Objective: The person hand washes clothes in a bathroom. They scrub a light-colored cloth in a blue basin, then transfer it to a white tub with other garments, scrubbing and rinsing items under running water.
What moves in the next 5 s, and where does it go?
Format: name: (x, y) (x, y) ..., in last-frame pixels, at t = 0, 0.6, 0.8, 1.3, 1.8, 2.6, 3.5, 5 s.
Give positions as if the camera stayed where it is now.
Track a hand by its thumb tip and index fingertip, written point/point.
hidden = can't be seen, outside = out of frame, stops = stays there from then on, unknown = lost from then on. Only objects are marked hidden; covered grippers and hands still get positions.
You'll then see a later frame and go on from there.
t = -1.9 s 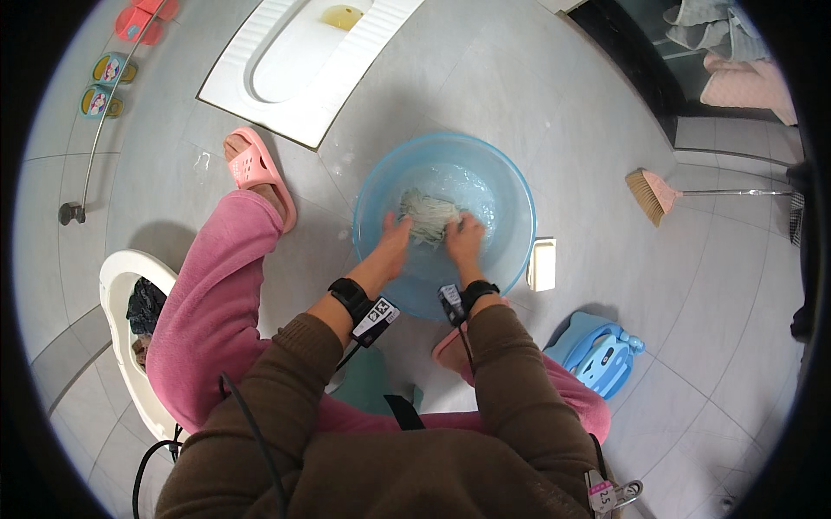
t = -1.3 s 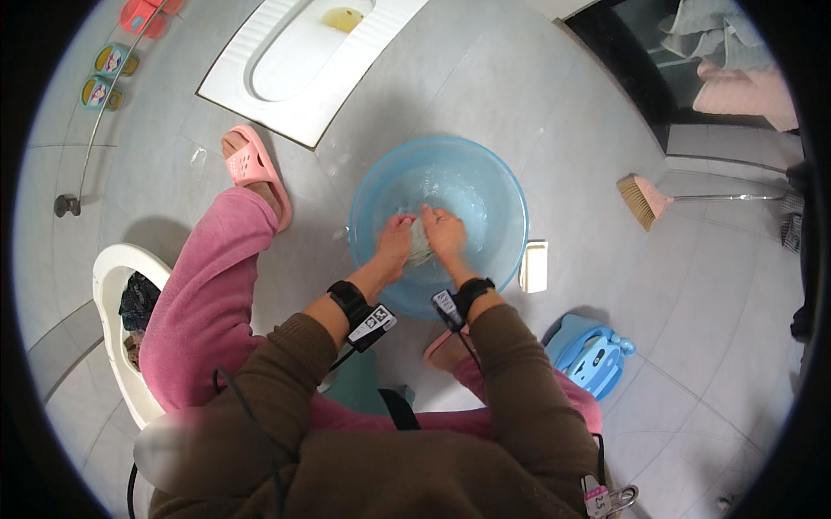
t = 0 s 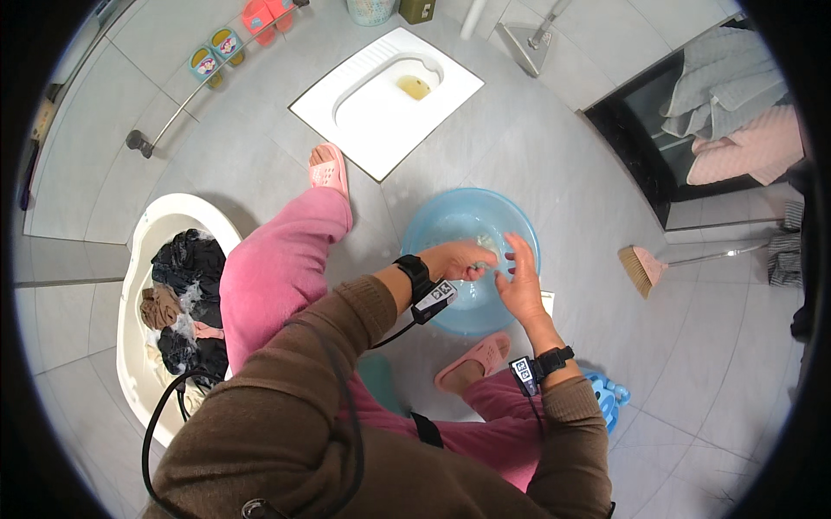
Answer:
pale green cloth: (484, 252) (481, 240) (480, 236) (478, 228) (414, 239) (420, 146) (453, 132) (375, 213)
blue plastic basin: (470, 259) (470, 259) (470, 259) (470, 259) (472, 260) (462, 95) (511, 60) (468, 147)
left hand: (496, 263)/(491, 260) (482, 277)/(490, 264) (477, 272)/(485, 256) (466, 235)/(464, 225) (417, 247)/(401, 236) (435, 150)/(425, 154) (464, 138)/(452, 146) (386, 224)/(376, 219)
right hand: (503, 270)/(506, 240) (484, 274)/(489, 264) (481, 277)/(482, 276) (483, 278)/(496, 273) (490, 312)/(487, 313) (515, 88)/(527, 80) (589, 75)/(605, 68) (521, 316)/(555, 315)

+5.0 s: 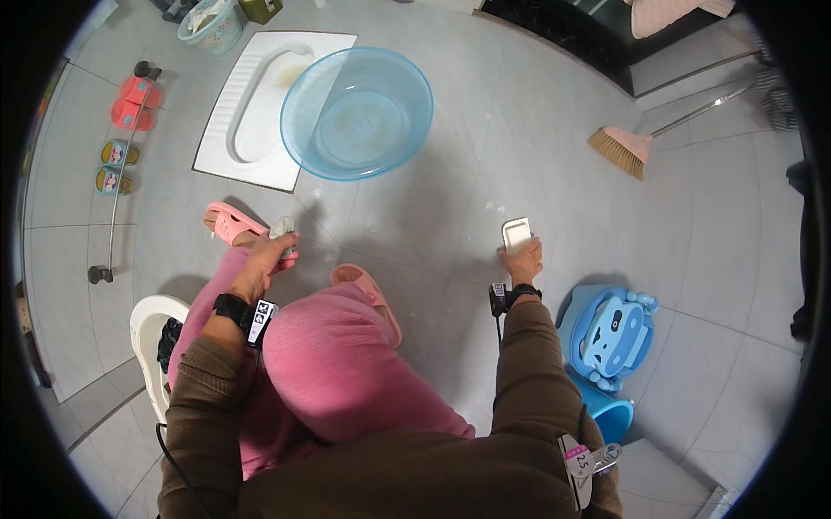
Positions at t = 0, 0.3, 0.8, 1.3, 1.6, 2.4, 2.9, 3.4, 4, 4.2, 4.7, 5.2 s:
pale green cloth: (283, 231) (289, 235) (256, 237) (222, 318) (218, 342) (162, 423) (161, 403) (172, 406) (147, 409) (154, 409) (168, 405) (163, 407)
white soap box: (517, 236) (516, 235) (474, 233) (361, 233) (336, 228) hidden hidden hidden hidden hidden hidden hidden
bundle of dark clothes: (169, 341) (169, 341) (169, 341) (169, 341) (169, 341) (169, 341) (211, 356) (214, 363) (193, 406) (204, 401) (225, 395) (222, 405)
left hand: (296, 236)/(290, 234) (302, 239)/(294, 236) (270, 244)/(263, 240) (234, 320)/(229, 316) (226, 340)/(220, 342) (159, 421)/(161, 414) (156, 401)/(160, 395) (166, 402)/(169, 397) (142, 410)/(145, 402) (148, 409)/(152, 401) (162, 403)/(167, 398) (157, 406)/(162, 401)
right hand: (502, 253)/(539, 237) (499, 248)/(538, 235) (468, 246)/(487, 214) (377, 243)/(369, 209) (346, 232)/(332, 203) (142, 348)/(136, 326) (200, 327)/(199, 290) (194, 339)/(195, 319) (208, 451)/(205, 448) (222, 459)/(224, 459) (190, 353)/(179, 323) (200, 390)/(198, 377)

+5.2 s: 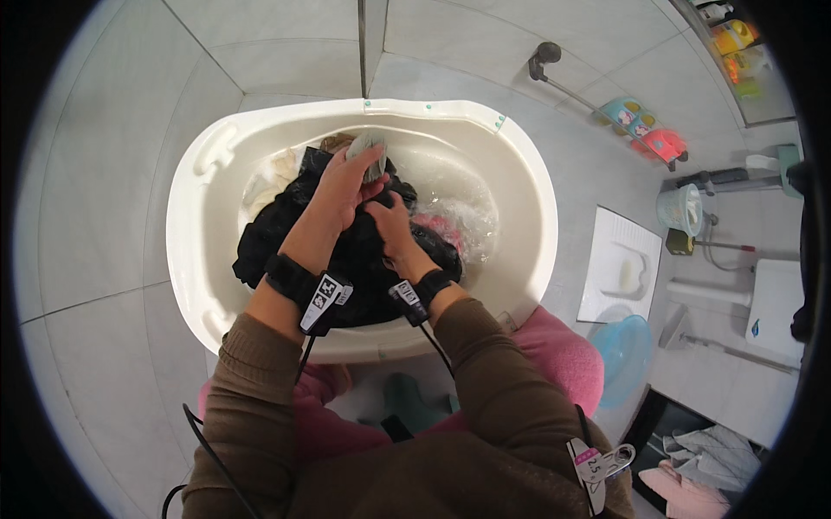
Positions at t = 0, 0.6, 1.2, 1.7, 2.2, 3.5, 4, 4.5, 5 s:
pale green cloth: (370, 153) (367, 159) (362, 162) (353, 153) (360, 163) (428, 200) (454, 195) (452, 213) (456, 207)
bundle of dark clothes: (351, 243) (345, 241) (334, 240) (312, 231) (311, 233) (303, 232) stops
left hand: (381, 147)/(377, 148) (379, 151)/(376, 151) (375, 157)/(371, 155) (365, 141)/(366, 141) (372, 160)/(367, 159) (424, 198)/(419, 188) (427, 186)/(433, 183) (415, 245)/(405, 237) (413, 292)/(412, 286)
right hand: (368, 202)/(377, 190) (276, 285)/(270, 279) (391, 253)/(409, 233) (278, 302)/(272, 290) (363, 206)/(369, 200) (439, 189)/(431, 185) (475, 192)/(472, 191) (458, 218)/(470, 216) (452, 221)/(462, 211)

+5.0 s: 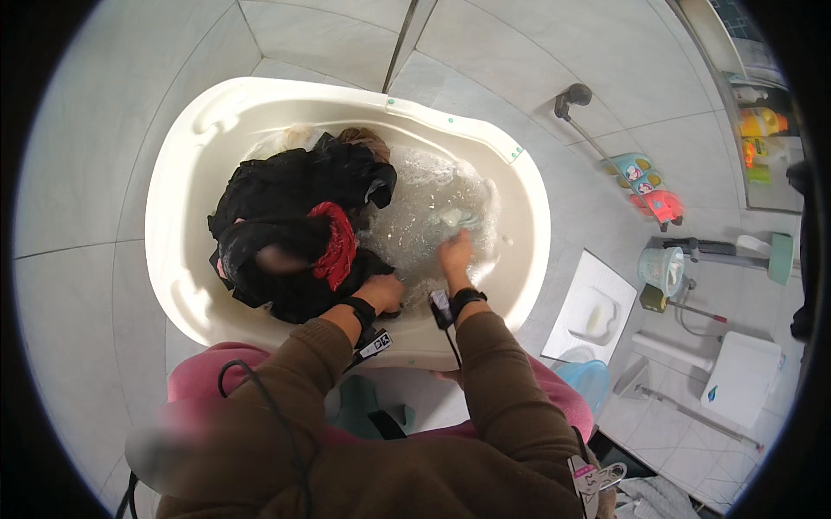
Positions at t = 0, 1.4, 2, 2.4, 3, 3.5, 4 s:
pale green cloth: (451, 223) (422, 243) (372, 240) (430, 238) (372, 250) (411, 236) (406, 244)
left hand: (391, 300)/(391, 292) (414, 221)/(420, 221) (382, 223)/(388, 227) (401, 227)/(397, 219) (384, 217)/(391, 220) (384, 226)/(376, 227) (401, 217)/(409, 218)
right hand: (444, 236)/(455, 228) (428, 203)/(428, 215) (380, 222)/(379, 229) (461, 203)/(464, 214) (379, 226)/(383, 226) (441, 224)/(452, 220) (408, 210)/(414, 212)

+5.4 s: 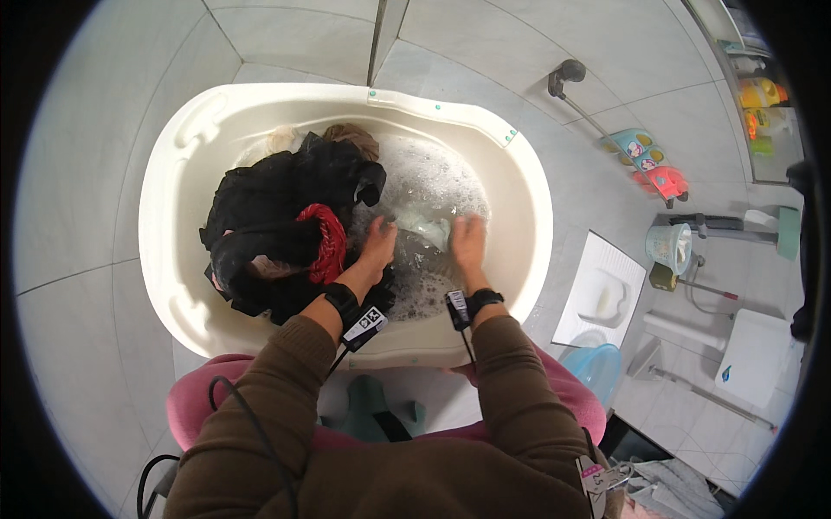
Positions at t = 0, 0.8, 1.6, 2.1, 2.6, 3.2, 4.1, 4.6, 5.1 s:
pale green cloth: (423, 226) (426, 220) (423, 226) (372, 243) (421, 224) (404, 242) (379, 229) (421, 228) (370, 238)
left hand: (395, 224)/(383, 221) (404, 219)/(390, 213) (398, 216)/(394, 208) (368, 209)/(386, 215) (384, 218)/(379, 217) (394, 216)/(396, 218) (378, 206)/(393, 219) (390, 216)/(380, 210) (385, 236)/(398, 226)
right hand: (455, 220)/(462, 218) (460, 207)/(468, 212) (444, 199)/(451, 208) (367, 235)/(369, 235) (456, 203)/(469, 207) (398, 196)/(406, 201) (373, 237)/(381, 226) (456, 195)/(464, 202) (364, 227)/(372, 230)

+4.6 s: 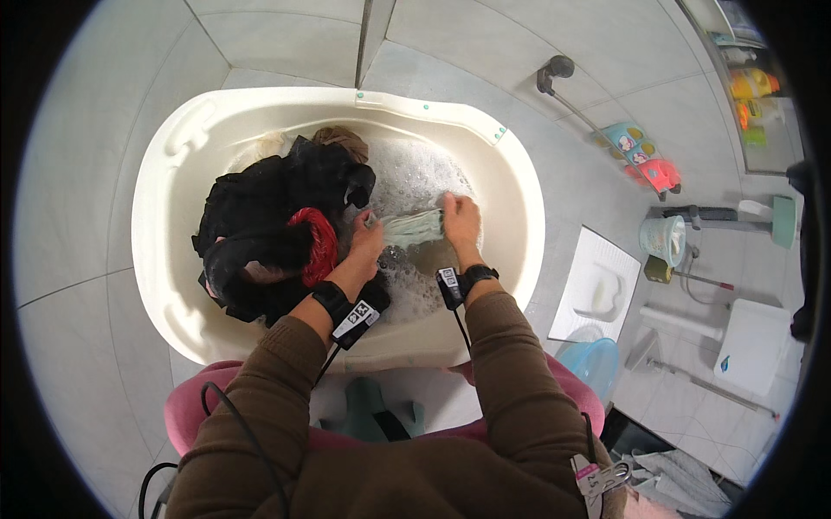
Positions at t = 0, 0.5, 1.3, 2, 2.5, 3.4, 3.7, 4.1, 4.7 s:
pale green cloth: (413, 228) (362, 240) (361, 247) (367, 242) (408, 232) (435, 205) (405, 223) (406, 240) (395, 248)
left hand: (381, 218)/(371, 212) (377, 238)/(389, 228) (368, 214)/(380, 221) (365, 217)/(376, 223) (383, 223)/(370, 212) (374, 209)/(365, 179) (340, 226)/(349, 213) (332, 184)/(383, 195) (370, 209)/(413, 197)
right hand: (447, 194)/(455, 201) (356, 229)/(364, 232) (362, 231)/(365, 231) (358, 240)/(362, 235) (423, 215)/(441, 213) (491, 198)/(497, 196) (484, 209)/(456, 202) (479, 216)/(433, 206) (440, 239)/(448, 212)

